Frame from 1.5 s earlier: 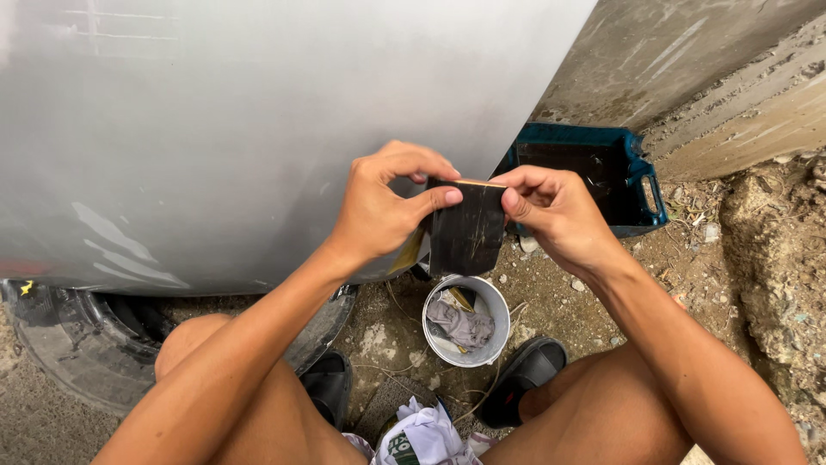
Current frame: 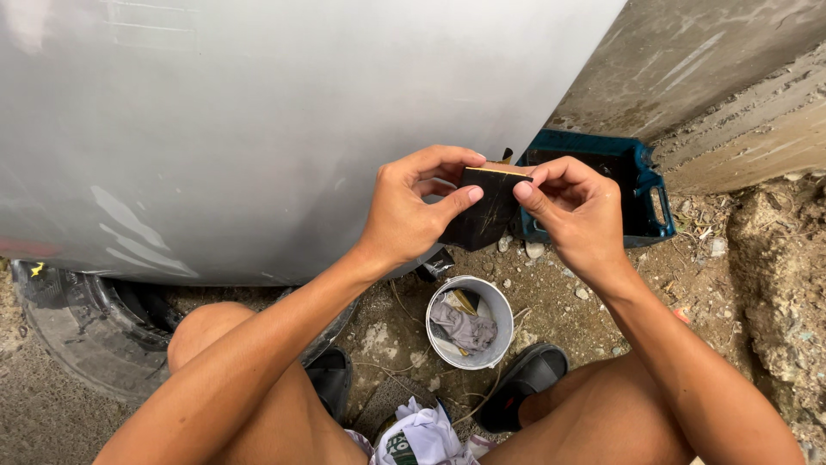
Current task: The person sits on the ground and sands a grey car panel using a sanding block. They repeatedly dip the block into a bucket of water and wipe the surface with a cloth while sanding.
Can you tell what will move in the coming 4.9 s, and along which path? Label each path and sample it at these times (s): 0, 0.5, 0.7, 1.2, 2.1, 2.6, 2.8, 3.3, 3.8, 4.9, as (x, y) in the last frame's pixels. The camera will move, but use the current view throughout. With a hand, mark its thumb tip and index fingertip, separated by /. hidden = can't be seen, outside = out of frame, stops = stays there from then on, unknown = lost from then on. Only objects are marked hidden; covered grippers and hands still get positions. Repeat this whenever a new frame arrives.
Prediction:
sanding block wrapped in black sandpaper: (488, 204) (494, 203) (493, 202) (496, 209) (497, 225) (491, 208) (484, 206) (491, 115) (462, 136) (464, 8)
left hand: (479, 191)/(483, 160) (478, 194)/(485, 159) (477, 195)/(479, 161) (480, 201)/(484, 167) (483, 211)/(491, 174) (474, 196)/(467, 173) (470, 198)/(462, 174) (396, 126)/(385, 51) (393, 131)/(384, 51) (272, 67)/outside
right hand: (522, 189)/(530, 187) (527, 184)/(532, 180) (528, 183)/(531, 178) (530, 188)/(534, 184) (512, 201)/(499, 197) (492, 201)/(490, 179) (479, 210)/(484, 176) (474, 144)/(492, 120) (456, 163)/(465, 140) (439, 44)/(438, 34)

